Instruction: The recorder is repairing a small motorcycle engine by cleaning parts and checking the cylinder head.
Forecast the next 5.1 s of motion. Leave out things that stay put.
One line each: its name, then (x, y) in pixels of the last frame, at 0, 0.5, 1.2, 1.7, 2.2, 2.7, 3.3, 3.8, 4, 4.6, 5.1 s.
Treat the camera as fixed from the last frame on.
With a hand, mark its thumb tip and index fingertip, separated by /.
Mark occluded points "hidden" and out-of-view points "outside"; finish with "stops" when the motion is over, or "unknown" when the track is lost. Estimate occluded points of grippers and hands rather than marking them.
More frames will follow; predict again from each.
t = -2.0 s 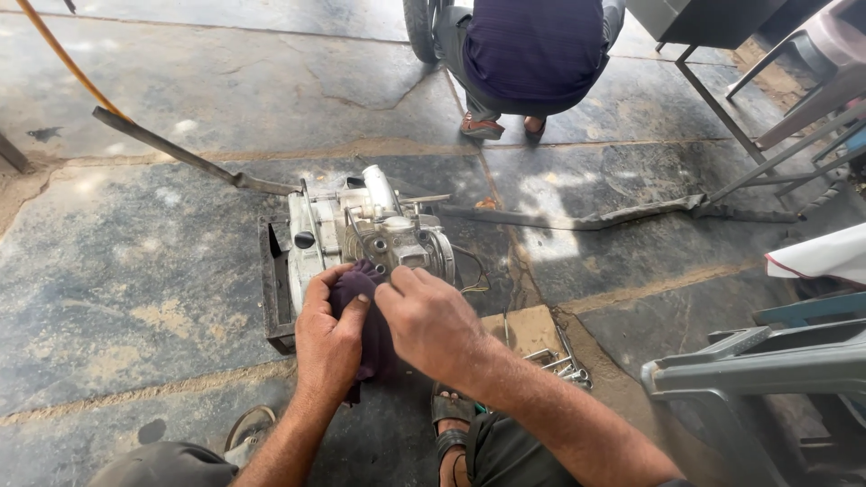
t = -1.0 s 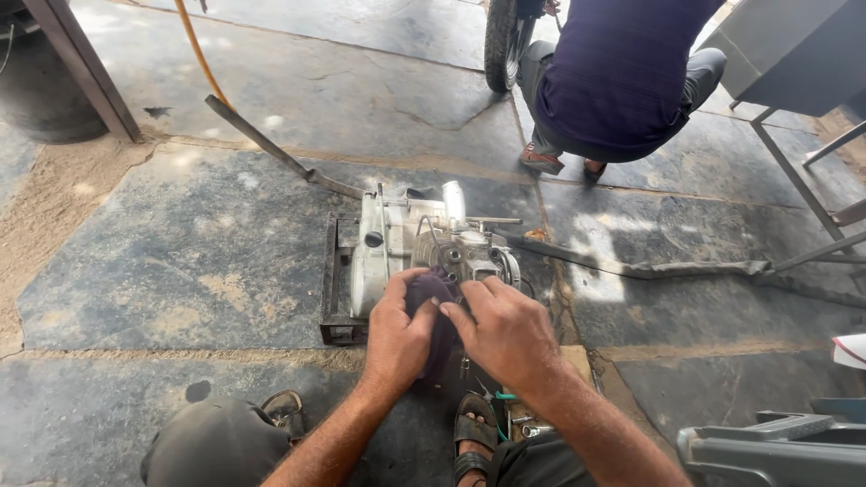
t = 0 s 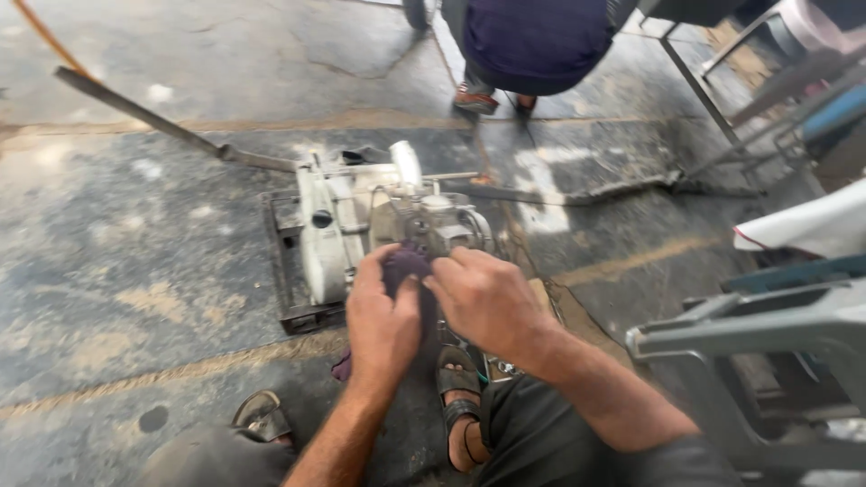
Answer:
purple cloth rag: (407, 281) (402, 283) (400, 298) (403, 297) (401, 297) (400, 295) (398, 297) stops
left hand: (409, 276)/(395, 249) (404, 275)/(391, 252) (366, 272)/(381, 252) (370, 273)/(386, 258) (377, 275)/(385, 259) (375, 275)/(385, 262) (375, 275)/(383, 265) (373, 278)/(381, 263) stops
right hand: (430, 286)/(443, 280) (428, 292)/(428, 272) (420, 294)/(425, 261) (425, 290)/(433, 277) (432, 293)/(422, 282) (415, 298)/(421, 271) (421, 294)/(423, 276) (417, 295)/(420, 276) (419, 295)/(419, 273) (410, 297)/(421, 272) (428, 292)/(413, 269)

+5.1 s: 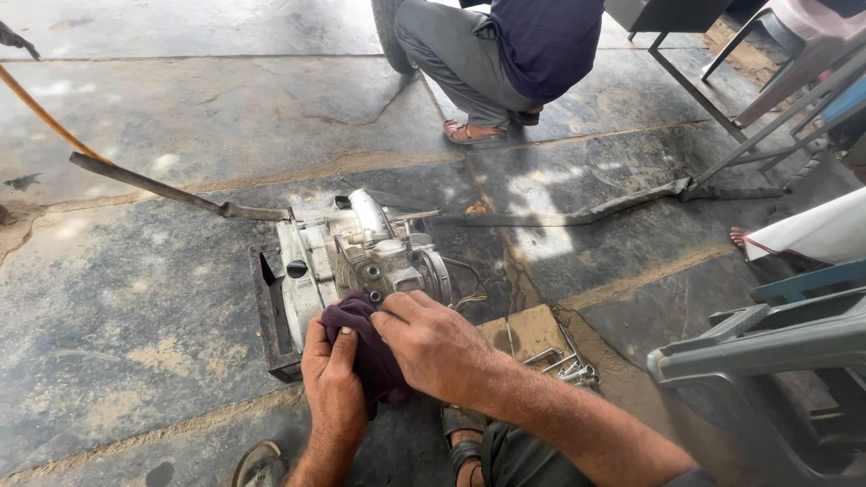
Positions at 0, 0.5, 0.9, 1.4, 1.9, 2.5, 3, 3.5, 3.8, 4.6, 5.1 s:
right hand: (391, 336)/(374, 314) (390, 334)/(376, 309) (373, 336)/(388, 325) (373, 337)/(394, 324) (374, 330)/(396, 328) (383, 337)/(380, 331) (377, 334)/(374, 314) (373, 332)/(390, 325) (375, 339)/(383, 315) (374, 345)/(380, 317) (375, 348)/(382, 324)

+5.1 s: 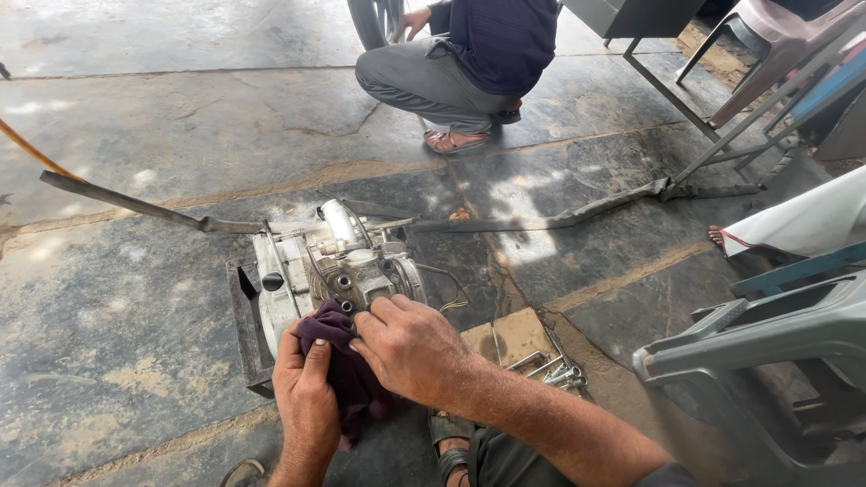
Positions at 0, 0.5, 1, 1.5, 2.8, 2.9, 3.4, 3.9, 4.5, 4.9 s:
left hand: (318, 337)/(323, 314) (316, 339)/(320, 316) (316, 340)/(322, 317) (316, 340)/(322, 317) (316, 338)/(322, 317) (318, 338)/(322, 315) (317, 335)/(322, 312) (307, 334)/(319, 312) (298, 331)/(313, 305) (306, 334)/(316, 304)
right hand: (355, 349)/(361, 325) (354, 355)/(354, 317) (354, 358)/(354, 320) (355, 358)/(354, 320) (353, 352)/(359, 325) (352, 351)/(358, 323) (347, 347)/(369, 332) (351, 343)/(363, 335) (345, 343)/(351, 326) (357, 341)/(341, 317)

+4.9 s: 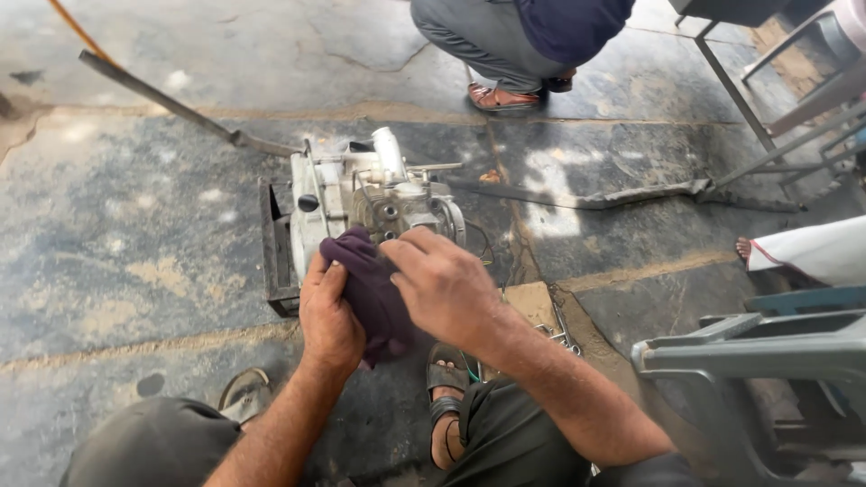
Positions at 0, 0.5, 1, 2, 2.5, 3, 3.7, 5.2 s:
purple cloth rag: (371, 289) (371, 287) (378, 286) (381, 284) (395, 274) (401, 279) (391, 278) (368, 311)
long steel engine bolt: hidden (395, 265) (405, 265) (431, 265) (602, 280) (595, 212) (581, 207) (523, 327)
left hand: (338, 261)/(351, 234) (341, 257)/(358, 239) (346, 258)/(360, 238) (358, 260)/(370, 241) (406, 278)/(384, 236) (405, 264)/(388, 240) (386, 255)/(372, 235) (361, 300)/(359, 299)
right hand: (394, 276)/(384, 248) (413, 269)/(392, 257) (403, 267)/(386, 250) (457, 273)/(469, 261) (714, 316)/(754, 306) (657, 185)/(670, 180) (645, 180)/(655, 182) (538, 335)/(543, 329)

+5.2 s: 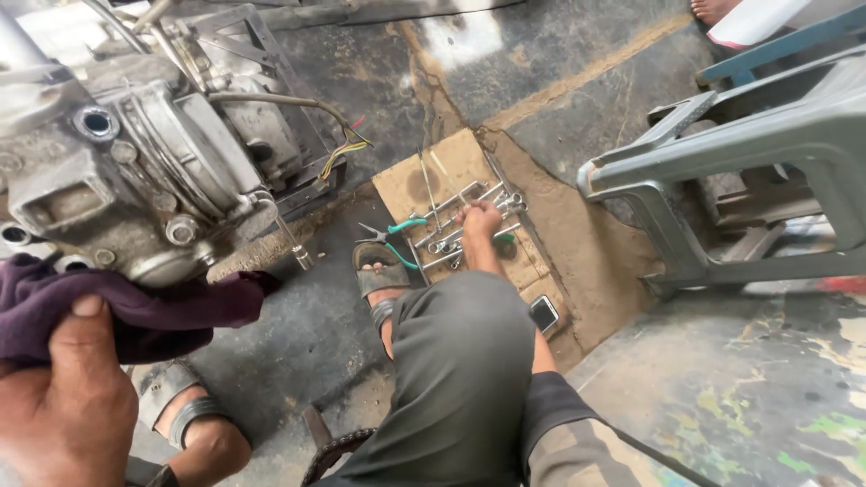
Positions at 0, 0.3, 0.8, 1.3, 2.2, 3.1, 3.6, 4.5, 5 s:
purple cloth rag: (122, 308) (137, 293) (115, 287) (108, 295) (113, 286) hidden hidden (65, 306) (81, 294)
long steel engine bolt: (451, 202) (439, 201) (420, 201) stops
left hand: (92, 300)/(100, 294) (97, 272)/(30, 258) (89, 252)/(20, 230) (74, 247)/(11, 230) (66, 235)/(15, 205) unknown
right hand: (468, 208)/(472, 200) (441, 218)/(449, 214) (416, 20)/(429, 10) (218, 167)/(263, 158) (187, 214)/(168, 191) (136, 200)/(112, 157) (156, 193)/(160, 166) (149, 158)/(228, 167) (143, 203)/(127, 175)

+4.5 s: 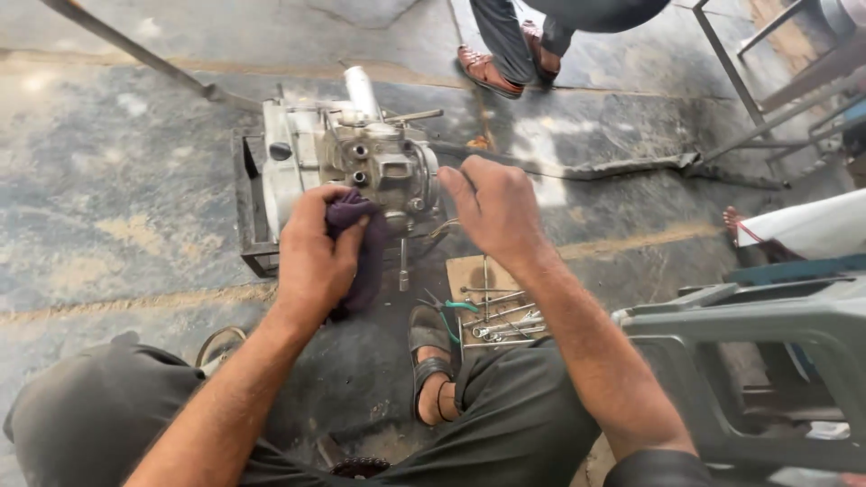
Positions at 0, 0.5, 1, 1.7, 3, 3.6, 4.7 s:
right hand: (438, 177)/(465, 193) (437, 194)/(435, 180) (411, 210)/(420, 193) (407, 214)/(414, 204) (416, 212)/(418, 213) (413, 207)/(416, 203) (411, 210)/(424, 197)

